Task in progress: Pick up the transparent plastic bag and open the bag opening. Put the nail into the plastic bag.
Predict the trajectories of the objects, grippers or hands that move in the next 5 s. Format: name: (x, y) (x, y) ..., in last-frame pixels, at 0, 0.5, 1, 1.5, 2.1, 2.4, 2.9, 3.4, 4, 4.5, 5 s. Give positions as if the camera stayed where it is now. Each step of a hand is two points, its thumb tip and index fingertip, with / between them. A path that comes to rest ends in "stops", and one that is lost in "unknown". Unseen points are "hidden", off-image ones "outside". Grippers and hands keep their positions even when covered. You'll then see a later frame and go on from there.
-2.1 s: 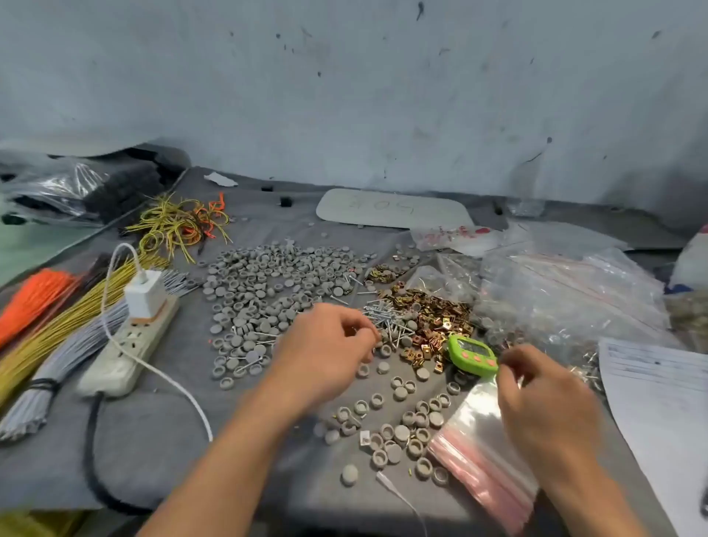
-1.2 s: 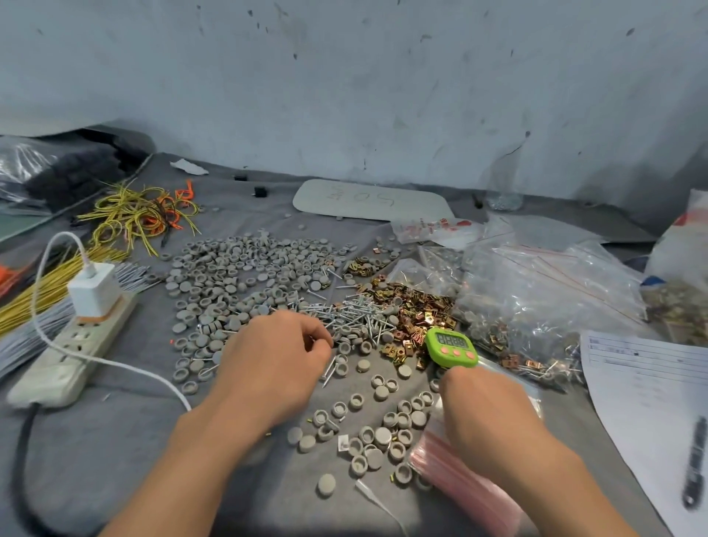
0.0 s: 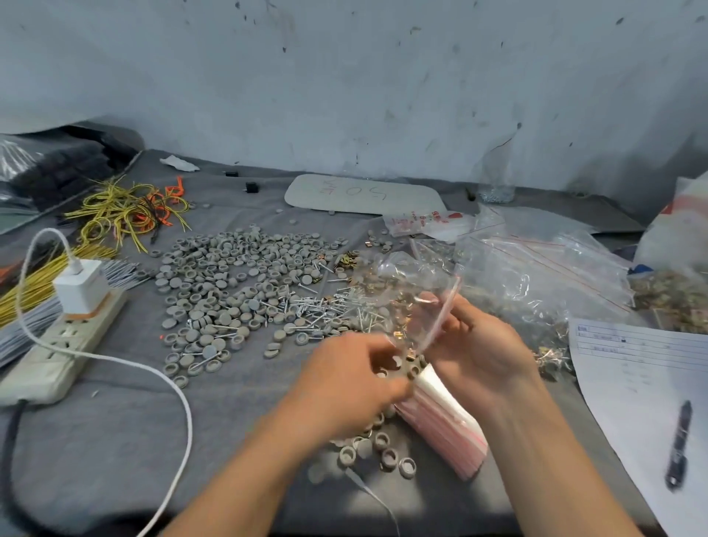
small transparent zip bag: (412, 301) (331, 316) (375, 346) (350, 373) (351, 374) (345, 357) (359, 332) (355, 322) (321, 307) (260, 359) (265, 285)
left hand: (418, 385)/(413, 349) (243, 265)/(227, 243) (386, 331)/(388, 338) (351, 352)/(357, 358) (351, 348)/(346, 364) (323, 326)/(320, 349) (363, 333)/(341, 344) (339, 319)/(330, 334) (362, 355)/(359, 356) (363, 356)/(358, 348) (305, 377)/(349, 284)
right hand: (441, 293)/(426, 296) (373, 313)/(360, 318) (375, 317)/(371, 319) (339, 329)/(342, 342) (351, 327)/(361, 363) (350, 328)/(363, 360) (375, 321)/(376, 357) (365, 333)/(363, 335) (348, 340)/(346, 308) (328, 344)/(308, 338) (336, 293)/(309, 289)

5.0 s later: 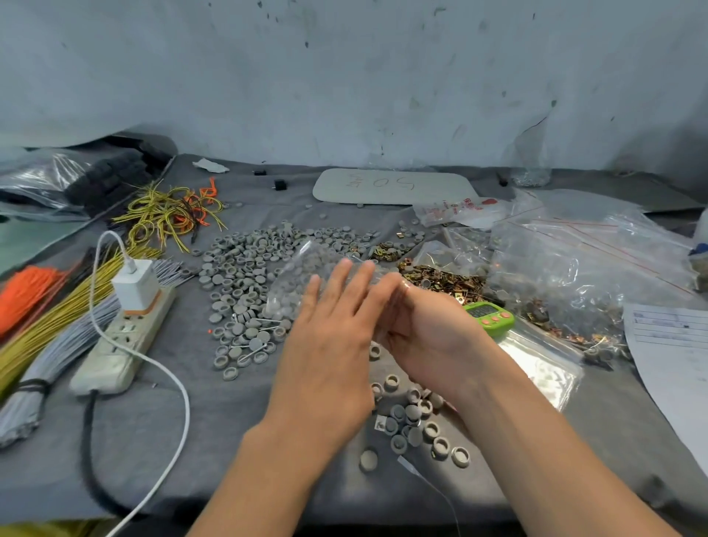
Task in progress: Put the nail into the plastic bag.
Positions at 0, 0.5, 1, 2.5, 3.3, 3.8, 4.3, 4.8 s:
small transparent zip bag: (310, 277) (324, 328) (328, 312) (314, 307) (331, 312) (345, 323) (320, 299) (326, 308)
left hand: (353, 367)/(393, 272) (328, 342)/(332, 292) (343, 339)/(334, 287) (345, 287)/(334, 273) (352, 317)/(336, 297) (357, 340)/(350, 305) (347, 313)/(324, 289) (347, 325)/(328, 293)
right hand: (379, 283)/(351, 280) (403, 309)/(385, 299) (372, 333)/(364, 331) (394, 361)/(382, 362) (379, 353)/(370, 357) (354, 319)/(340, 303) (397, 337)/(385, 341) (392, 340)/(383, 340)

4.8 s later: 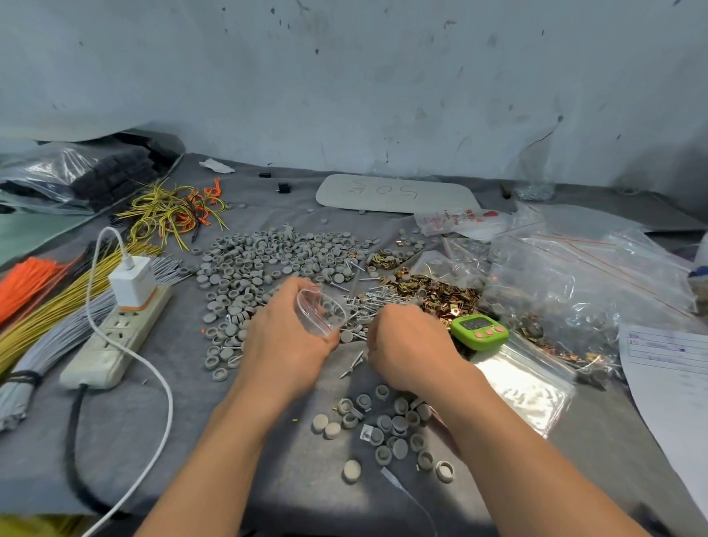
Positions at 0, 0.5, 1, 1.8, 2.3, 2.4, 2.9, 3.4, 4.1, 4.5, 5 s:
small transparent zip bag: (319, 313) (335, 327) (321, 311) (331, 327) (301, 300) (304, 300) (334, 325) (334, 314) (345, 321) (348, 327) (312, 296)
left hand: (338, 332)/(321, 298) (357, 350)/(344, 315) (341, 330)/(325, 304) (345, 350)/(341, 313) (329, 319)/(312, 288) (329, 323)/(311, 289) (351, 350)/(341, 306) (350, 341)/(347, 309) (357, 343)/(355, 307) (371, 352)/(368, 312) (336, 311)/(323, 282)
right hand: (384, 349)/(375, 348) (339, 320)/(335, 316) (395, 342)/(406, 335) (340, 324)/(331, 319) (399, 330)/(398, 327) (396, 335)/(394, 329) (354, 314)/(351, 307) (390, 322)/(397, 331) (393, 360)/(404, 359) (356, 322)/(351, 316) (436, 313)/(421, 309)

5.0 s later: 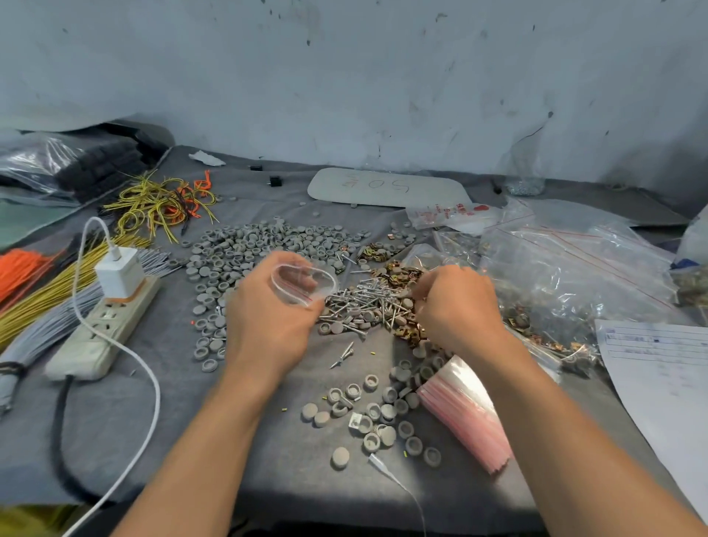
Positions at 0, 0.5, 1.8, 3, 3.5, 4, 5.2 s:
small transparent zip bag: (301, 287) (285, 290) (320, 307) (321, 306) (299, 307) (276, 300) (284, 291)
silver nail: hidden hidden (336, 356) (324, 301) (314, 333) (289, 331) hidden
left hand: (325, 302)/(312, 273) (297, 301)/(292, 274) (341, 328)/(330, 298) (344, 330)/(324, 284) (315, 285)/(312, 264) (300, 279)/(292, 264) (317, 295)/(292, 260)
right hand: (425, 304)/(411, 301) (392, 322)/(391, 321) (337, 305)/(313, 287) (321, 302)/(315, 305) (353, 319)/(363, 321) (356, 308)/(342, 298) (389, 321)/(392, 318)

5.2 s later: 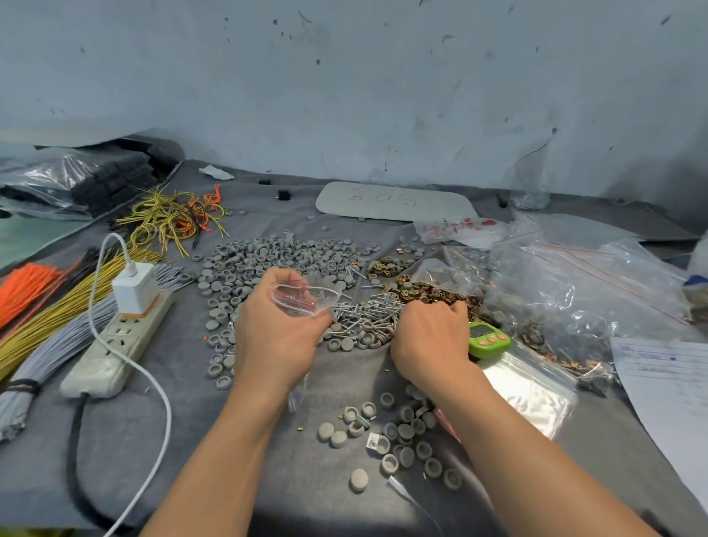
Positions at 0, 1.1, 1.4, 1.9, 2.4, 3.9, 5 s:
small transparent zip bag: (303, 308) (332, 311) (319, 309) (313, 314) (338, 318) (340, 313) (327, 318)
left hand: (336, 312)/(311, 277) (354, 324)/(336, 299) (342, 322)/(323, 296) (332, 330)/(315, 302) (368, 335)/(348, 307) (362, 326)/(345, 294) (337, 286)/(348, 284)
right hand: (403, 338)/(407, 335) (415, 286)/(401, 288) (408, 326)/(408, 319) (422, 306)/(398, 285) (347, 312)/(346, 310) (367, 294)/(352, 287) (368, 340)/(354, 336)

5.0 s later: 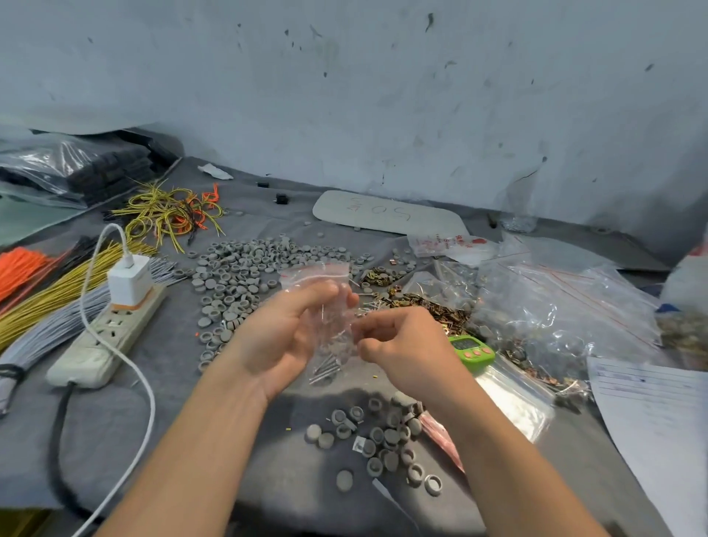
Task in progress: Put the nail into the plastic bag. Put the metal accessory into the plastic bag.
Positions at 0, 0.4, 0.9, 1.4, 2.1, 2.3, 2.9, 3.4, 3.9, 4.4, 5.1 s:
small transparent zip bag: (324, 321) (302, 294) (356, 322) (361, 328) (356, 327) (357, 329) (353, 331) (344, 331) (343, 327) (332, 318) (339, 328)
green digital timer: (470, 352) (453, 355) (477, 353) stops
small brass metal accessory: hidden hidden (415, 390) (415, 390) (415, 390) (415, 390) (388, 401) hidden hidden hidden (410, 340)
left hand: (337, 291)/(346, 289) (332, 317)/(314, 281) (372, 348)/(364, 305) (375, 356)/(369, 310) (368, 353)/(366, 311) (368, 354)/(366, 312) (361, 359)/(361, 316) (351, 357)/(352, 314) (351, 351)/(348, 313) (341, 340)/(335, 305) (347, 343)/(344, 308)
right hand: (361, 346)/(348, 341) (456, 353)/(441, 345) (428, 375)/(414, 377) (440, 385)/(424, 386) (397, 371)/(403, 374) (396, 380)/(397, 385) (369, 385)/(367, 385) (361, 392)/(375, 392) (347, 396)/(352, 397) (337, 401)/(342, 401) (376, 346)/(376, 333)

